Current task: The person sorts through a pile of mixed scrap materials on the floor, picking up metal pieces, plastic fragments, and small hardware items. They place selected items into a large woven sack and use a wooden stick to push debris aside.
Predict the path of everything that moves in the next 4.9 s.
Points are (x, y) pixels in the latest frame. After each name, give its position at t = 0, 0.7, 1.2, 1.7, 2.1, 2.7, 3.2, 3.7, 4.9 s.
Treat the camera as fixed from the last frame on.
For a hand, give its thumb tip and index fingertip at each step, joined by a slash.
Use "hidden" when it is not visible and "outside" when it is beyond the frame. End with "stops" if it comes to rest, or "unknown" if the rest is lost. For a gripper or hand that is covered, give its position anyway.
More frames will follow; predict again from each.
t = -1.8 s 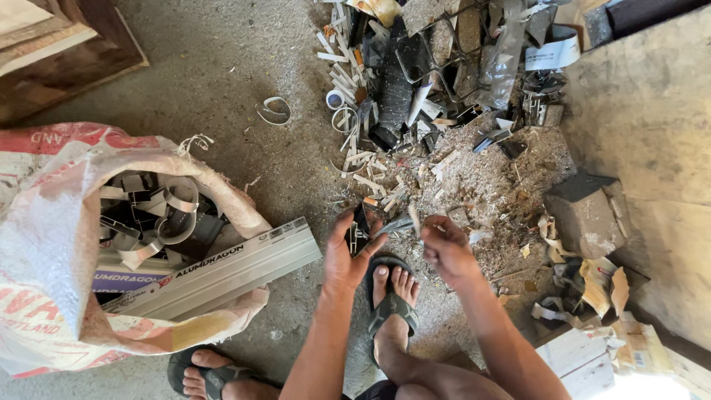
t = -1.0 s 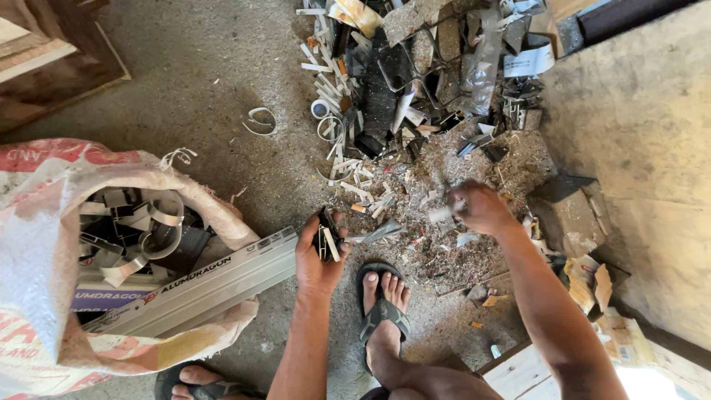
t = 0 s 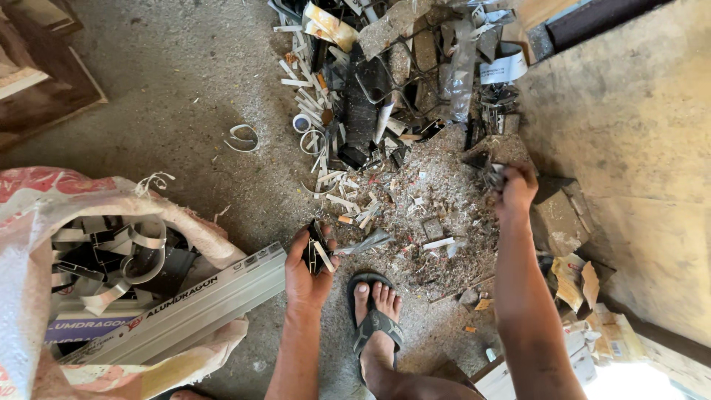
bunch of black and white aluminum offcuts: (318, 249) (320, 250) (131, 316) hidden hidden hidden hidden hidden hidden
handful of gray metal scraps: (495, 174) (479, 166) (180, 300) hidden hidden hidden hidden hidden hidden
dusty black sheet: (361, 111) (361, 111) (361, 111) (361, 111) (352, 93) (352, 125) (344, 199) (563, 326) hidden
dark metal lattice grille: (405, 76) (405, 76) (405, 76) (405, 76) (405, 76) (405, 76) (405, 76) (405, 76) (519, 154)
clear plastic wrapper strip: (460, 73) (460, 73) (460, 73) (460, 73) (460, 73) (460, 73) (460, 73) (460, 73) (451, 91)
left hand: (305, 234)/(311, 226) (308, 235)/(314, 230) (96, 352)/(117, 299) (238, 264)/(230, 257) (299, 242)/(292, 228) (297, 235)/(289, 220) (294, 225)/(291, 216) (302, 223)/(299, 214) (290, 228)/(288, 217)
right hand: (503, 168)/(510, 162) (467, 163)/(494, 153) (191, 314)/(185, 249) (344, 187)/(348, 172) (340, 113)/(381, 58) (382, 160)/(399, 128) (377, 233)/(370, 196) (571, 326)/(594, 302) (638, 209)/(555, 185)

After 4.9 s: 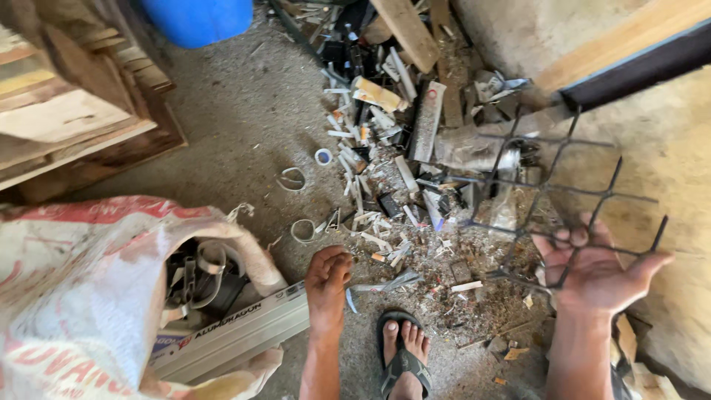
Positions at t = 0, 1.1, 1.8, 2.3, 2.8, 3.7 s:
dark metal lattice grille: (555, 206) (570, 239) (424, 253) (399, 252) (395, 248) (401, 217)
clear plastic wrapper strip: (489, 150) (544, 351) (494, 210) stops
left hand: (343, 260)/(340, 251) (480, 388)/(495, 341) (390, 246)/(318, 204) (336, 245)/(318, 247) (336, 242)/(338, 240) (356, 253)/(351, 241)
right hand: (673, 262)/(591, 235) outside/(630, 262) (480, 257)/(454, 241) (437, 242)/(437, 241) (420, 240)/(443, 209) (406, 197)/(443, 196)

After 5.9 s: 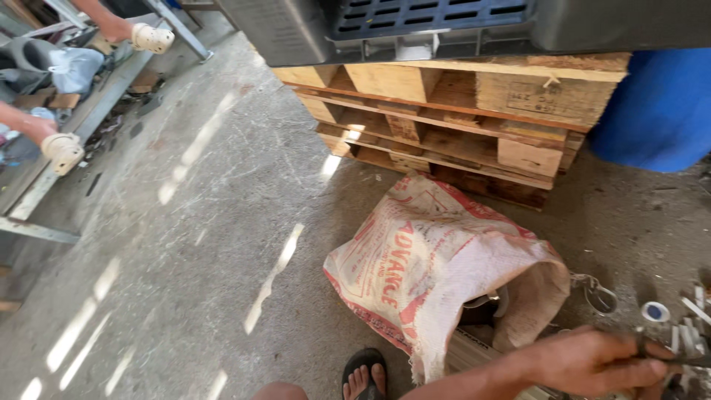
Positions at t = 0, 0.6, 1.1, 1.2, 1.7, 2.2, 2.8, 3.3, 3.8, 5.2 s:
dark metal lattice grille: hidden hidden outside outside outside outside outside outside (688, 395) outside
smaller broken lattice piece: hidden hidden (620, 350) (601, 361) outside outside (644, 392) (646, 389) (638, 380) (599, 373)
left hand: (649, 368)/(656, 375) (636, 362)/(647, 338) (611, 335)/(622, 337) (604, 339)/(613, 339) (621, 385)/(634, 396) outside/(667, 397) outside/(651, 394) outside/(639, 381) outside/(624, 377) (532, 396)/(526, 373)
right hand: (676, 366)/(694, 353) outside outside outside outside outside outside outside outside outside

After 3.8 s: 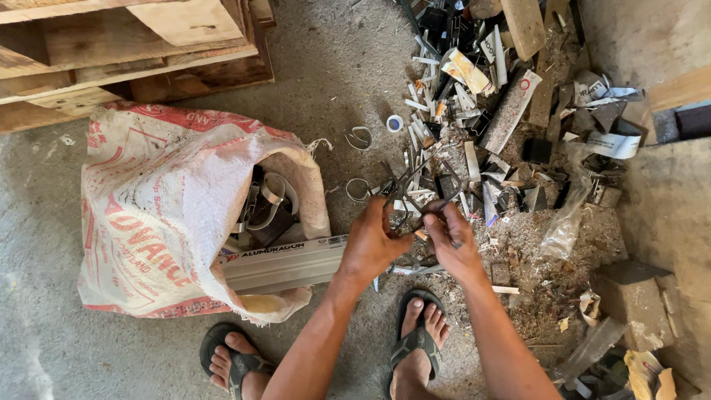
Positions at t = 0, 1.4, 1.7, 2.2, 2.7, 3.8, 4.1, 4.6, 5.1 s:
white and red woven sack: (200, 211) (200, 211) (203, 216) (202, 215) (205, 208) (204, 197) (208, 198) (213, 201) (202, 206)
dark metal lattice grille: (420, 206) (395, 247) (308, 277) (250, 267) (255, 270) hidden hidden hidden hidden
smaller broken lattice piece: (398, 202) (378, 212) (385, 212) (380, 221) (377, 222) (234, 280) (238, 272) hidden hidden
left hand: (411, 236)/(389, 208) (338, 288)/(327, 269) (204, 284)/(186, 275) (214, 295)/(190, 277) (228, 265)/(204, 259) (208, 290)/(184, 260) (202, 282)/(184, 258) (229, 267)/(225, 255) (260, 240)/(263, 198)
right hand: (427, 218)/(426, 218) (425, 294)/(415, 282) (348, 292)/(341, 286) (259, 267)/(255, 234) (372, 256)/(387, 238) (244, 278)/(218, 257) (271, 282)/(228, 251) (244, 231)/(229, 214) (442, 187)/(442, 170)

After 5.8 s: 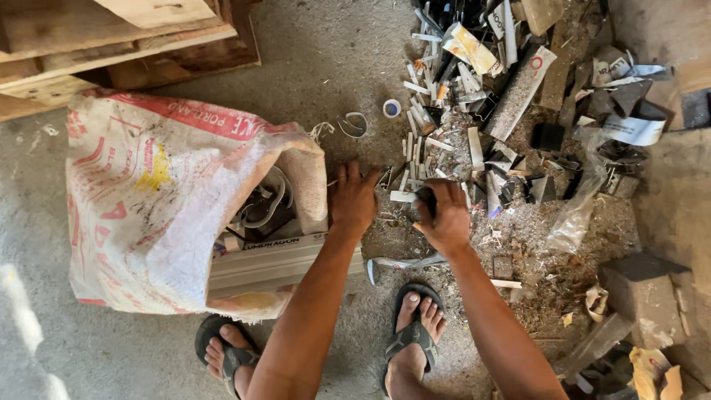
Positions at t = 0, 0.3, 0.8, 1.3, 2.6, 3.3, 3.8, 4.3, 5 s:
open metal band loop: (353, 124) (353, 124) (353, 124) (353, 124) (347, 139) hidden hidden hidden hidden
short black aluminum offcut: (425, 200) (420, 206) (408, 192) (382, 263) hidden hidden hidden hidden hidden
handful of short aluminum strips: hidden hidden hidden hidden (421, 122) (416, 123) (404, 136) (422, 162) (305, 237)
left hand: (374, 198)/(378, 168) (377, 187)/(387, 165) (383, 197)/(396, 184) (355, 253)/(354, 239) (376, 153)/(364, 134) (377, 195)/(363, 171) (381, 196)/(362, 171) (372, 191)/(364, 175) (266, 239)/(273, 219)
right hand: (422, 201)/(430, 185) (416, 206)/(423, 193) (411, 199)/(411, 177) (383, 253)/(382, 237) (426, 127)/(427, 117) (402, 135)/(427, 114) (401, 142)/(413, 136) (416, 163)/(420, 158) (307, 233)/(312, 203)

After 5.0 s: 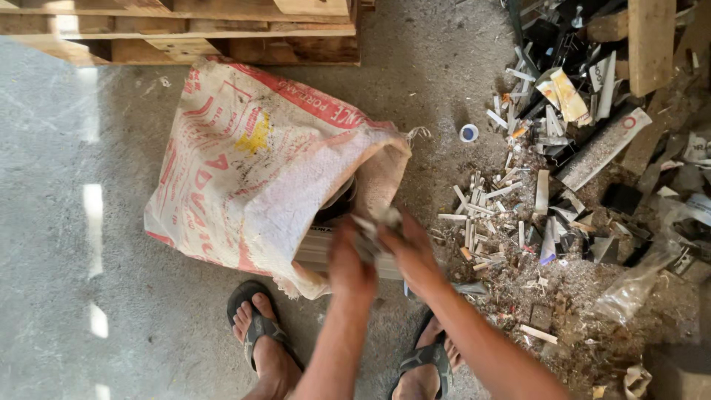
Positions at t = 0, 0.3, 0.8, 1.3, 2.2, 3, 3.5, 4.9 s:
bundle of thin white aluminum strips: (473, 209) (473, 209) (473, 209) (485, 204) (483, 204) (474, 202) (470, 202) (502, 219)
left hand: (342, 223)/(350, 207) (350, 224)/(351, 208) (447, 230)/(455, 208) (459, 202)/(466, 189) (448, 191)/(446, 168) (459, 219)/(454, 190) (464, 212)/(461, 194) (495, 223)/(502, 208)
right hand: (380, 227)/(387, 201) (390, 221)/(389, 197) (522, 188)/(518, 166) (516, 203)/(510, 199) (525, 195)/(521, 179) (481, 212)/(484, 194) (480, 212)/(483, 194) (525, 206)/(496, 211)

